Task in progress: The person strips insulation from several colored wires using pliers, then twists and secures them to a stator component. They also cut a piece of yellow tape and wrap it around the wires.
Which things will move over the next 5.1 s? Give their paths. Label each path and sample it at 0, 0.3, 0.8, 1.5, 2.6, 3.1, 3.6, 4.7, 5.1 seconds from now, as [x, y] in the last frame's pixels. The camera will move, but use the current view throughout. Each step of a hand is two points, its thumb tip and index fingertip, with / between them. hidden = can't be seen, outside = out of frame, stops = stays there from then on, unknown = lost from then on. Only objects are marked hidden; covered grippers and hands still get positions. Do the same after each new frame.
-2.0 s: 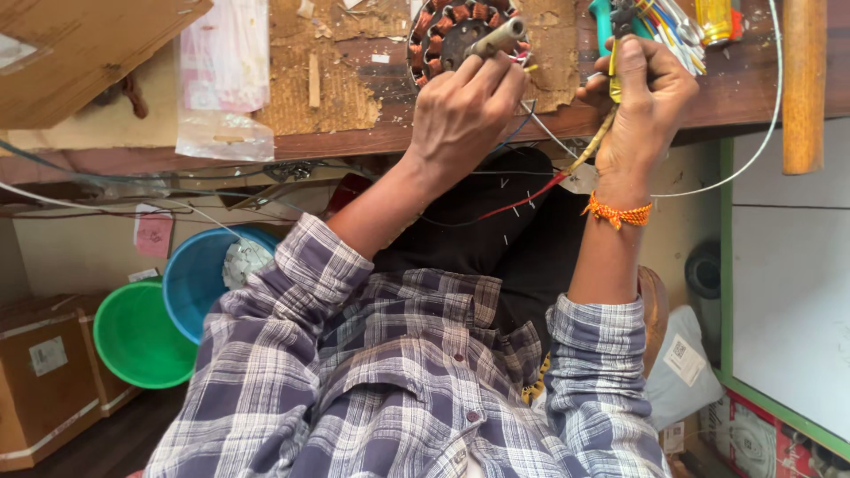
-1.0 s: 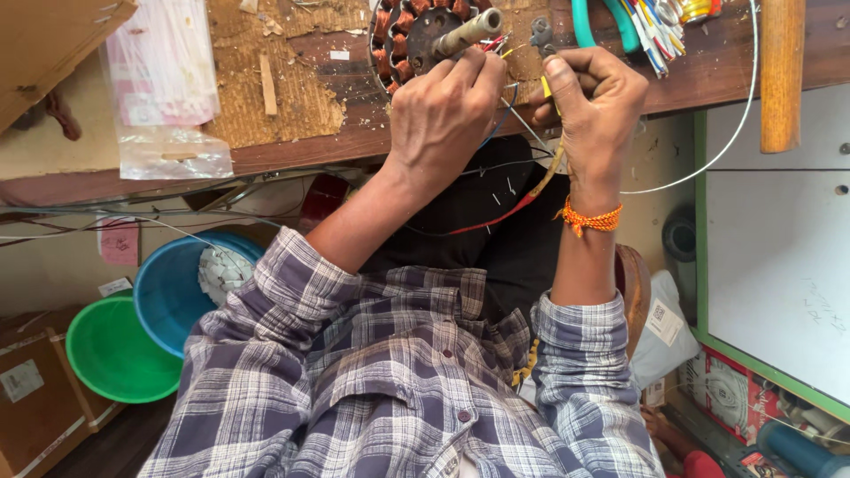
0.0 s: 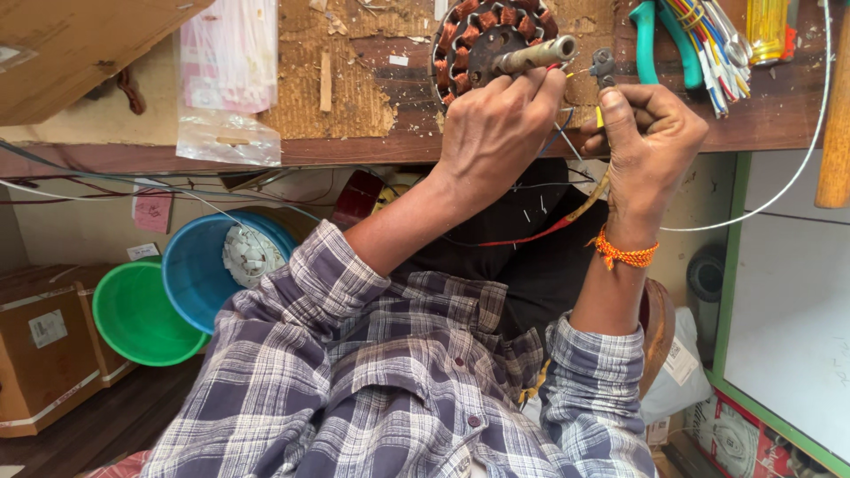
yellow-handled plier-like tool with cord: [606, 109] [605, 107] [603, 107] [602, 105] [600, 103] [599, 103] [645, 83] [637, 65] [638, 71]
colored lead wires with white sleeves: [560, 72] [560, 68] [561, 66] [561, 62] [563, 60] [564, 60] [552, 63] [528, 71] [536, 72]
left hand: [541, 94]/[541, 82] [544, 100]/[545, 78] [543, 94]/[543, 76] [547, 94]/[545, 75] [544, 92]/[545, 73] [545, 94]/[547, 71] [544, 100]/[540, 67] [522, 108]/[533, 91] [536, 110]/[553, 88]
right hand: [608, 87]/[605, 95] [607, 88]/[605, 95] [607, 85]/[603, 94] [605, 86]/[603, 92] [603, 84]/[602, 90] [602, 83]/[599, 91] [656, 65]/[645, 72] [653, 48]/[636, 59] [655, 53]/[641, 61]

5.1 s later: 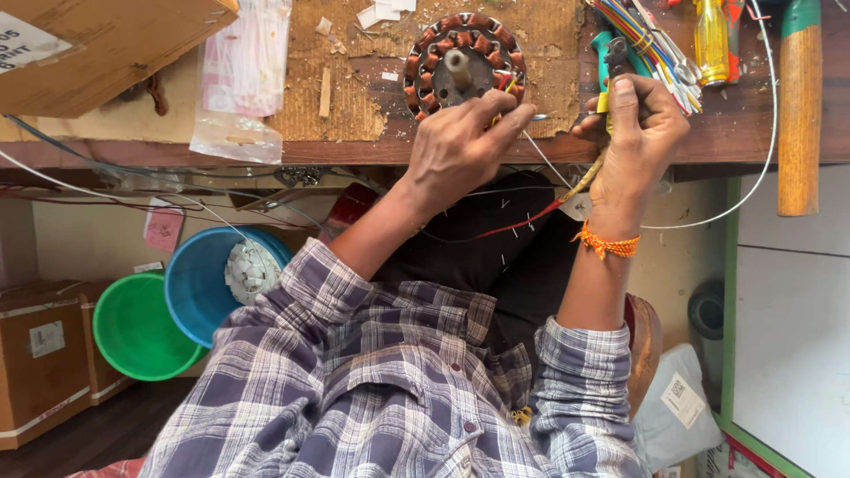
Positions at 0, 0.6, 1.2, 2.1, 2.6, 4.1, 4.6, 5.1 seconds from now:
yellow-handled plier-like tool with cord: [610, 96] [579, 134] [577, 137] stops
right hand: [623, 79]/[612, 87] [591, 125]/[591, 126] [589, 128]/[587, 133] stops

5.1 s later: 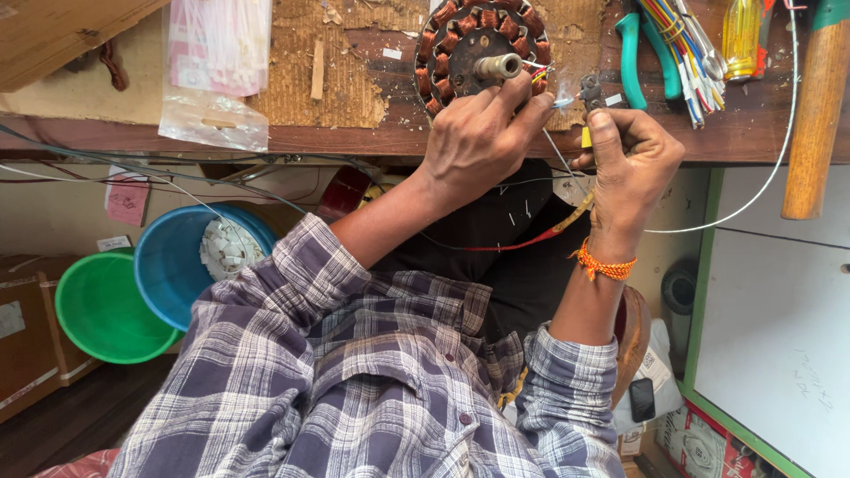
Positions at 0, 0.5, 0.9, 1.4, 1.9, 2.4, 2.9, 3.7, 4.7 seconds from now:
copper-wound stator with metal shaft: [482, 57] [483, 58] [482, 57] [482, 58] [481, 60] [481, 54] [476, 58] [477, 109] [477, 109]
yellow-handled plier-like tool with cord: [590, 130] [590, 133] [589, 131] [589, 131] [587, 135] [620, 90] [585, 113] stops
colored lead wires with white sleeves: [542, 80] [544, 80] [542, 79] [544, 79] [545, 79] [546, 71] [543, 82] [498, 153] [518, 143]
left hand: [535, 112]/[543, 89] [543, 114]/[540, 96] [540, 114]/[540, 94] [541, 114]/[541, 94] [538, 114]/[541, 95] [556, 111]/[548, 91] [552, 137]/[542, 109] [460, 196]/[461, 184] [468, 160]/[450, 153]
right hand: [598, 110]/[592, 119] [598, 111]/[593, 119] [596, 110]/[591, 119] [598, 111]/[591, 118] [599, 112]/[594, 119] [629, 92]/[640, 73] unknown

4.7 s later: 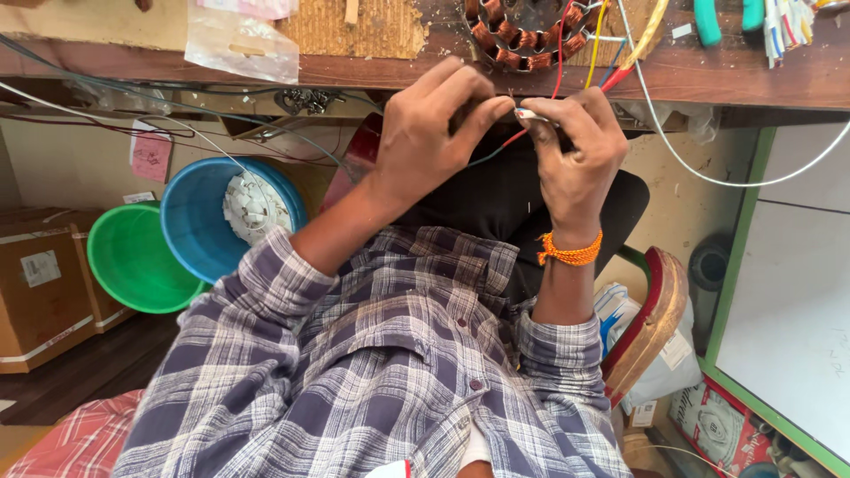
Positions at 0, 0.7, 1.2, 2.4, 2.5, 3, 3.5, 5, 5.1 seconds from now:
colored lead wires with white sleeves: [564, 82] [551, 82] [550, 81] [565, 57] [564, 53] [531, 71] [549, 70] stops
left hand: [508, 102]/[489, 94] [478, 101]/[496, 93] [486, 112]/[496, 80] [510, 82]/[513, 53] [506, 82]/[507, 65] [468, 179]/[470, 151] [489, 172]/[491, 159] [502, 140]/[500, 84] [509, 134]/[503, 76]
right hand: [522, 116]/[531, 100] [513, 109]/[517, 89] [511, 109]/[517, 89] [517, 97]/[520, 79] [517, 94]/[520, 77] [495, 134]/[514, 84] [618, 204]/[617, 193] [573, 224]/[564, 219] [573, 223]/[564, 218]

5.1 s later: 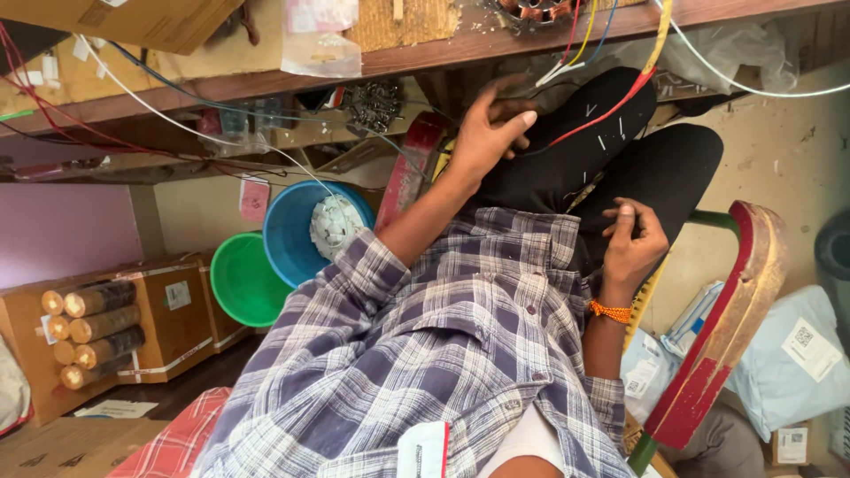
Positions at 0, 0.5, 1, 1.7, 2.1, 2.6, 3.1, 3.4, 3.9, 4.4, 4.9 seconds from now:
copper-wound stator with metal shaft: [538, 7] [538, 7] [538, 7] [538, 7] [538, 7] [538, 7] [538, 7] [538, 7] [538, 7] outside outside
colored lead wires with white sleeves: [576, 50] [568, 39] outside [562, 33] [552, 25] outside outside outside [583, 3] [567, 14] outside
left hand: [545, 108]/[533, 61] [523, 66]/[523, 50] outside outside outside outside outside outside outside outside outside
right hand: [628, 193]/[619, 191] [632, 190]/[623, 189] [629, 191]/[625, 190] [613, 193]/[613, 190] [632, 198]/[629, 197] [641, 163]/[632, 157] [610, 167]/[600, 165] [654, 46]/[651, 42] outside [555, 26]/outside outside

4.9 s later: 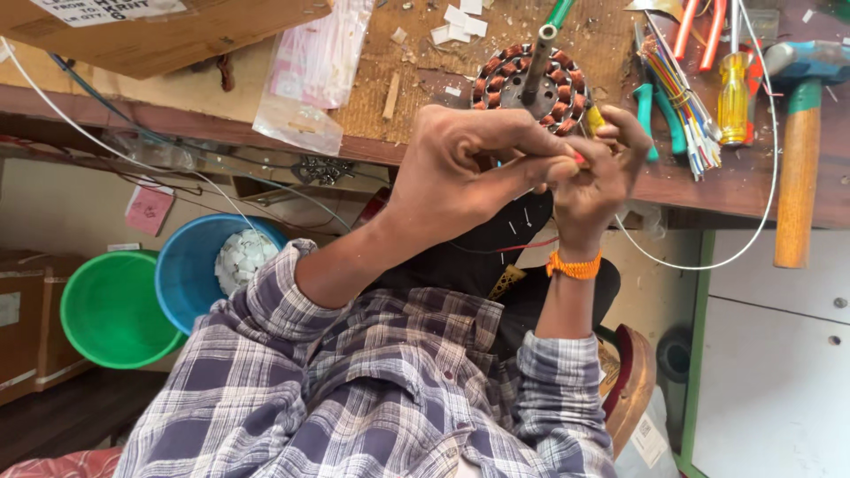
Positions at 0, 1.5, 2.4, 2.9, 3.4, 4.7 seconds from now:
copper-wound stator with metal shaft: [529, 96] [528, 104] [528, 109] [529, 109] [533, 108] [523, 112]
colored lead wires with white sleeves: [564, 159] [505, 154] [515, 155] [521, 154] [512, 158] [501, 165]
left hand: [560, 165]/[564, 153] [470, 161]/[481, 147] [497, 160]/[502, 148] [495, 173]/[499, 159] [514, 155]/[513, 135] [505, 160]/[500, 148]
right hand: [556, 155]/[567, 144] [530, 145]/[532, 135] [516, 165]/[529, 153] [522, 159]/[538, 150] [522, 165]/[532, 148] [508, 161]/[519, 150]

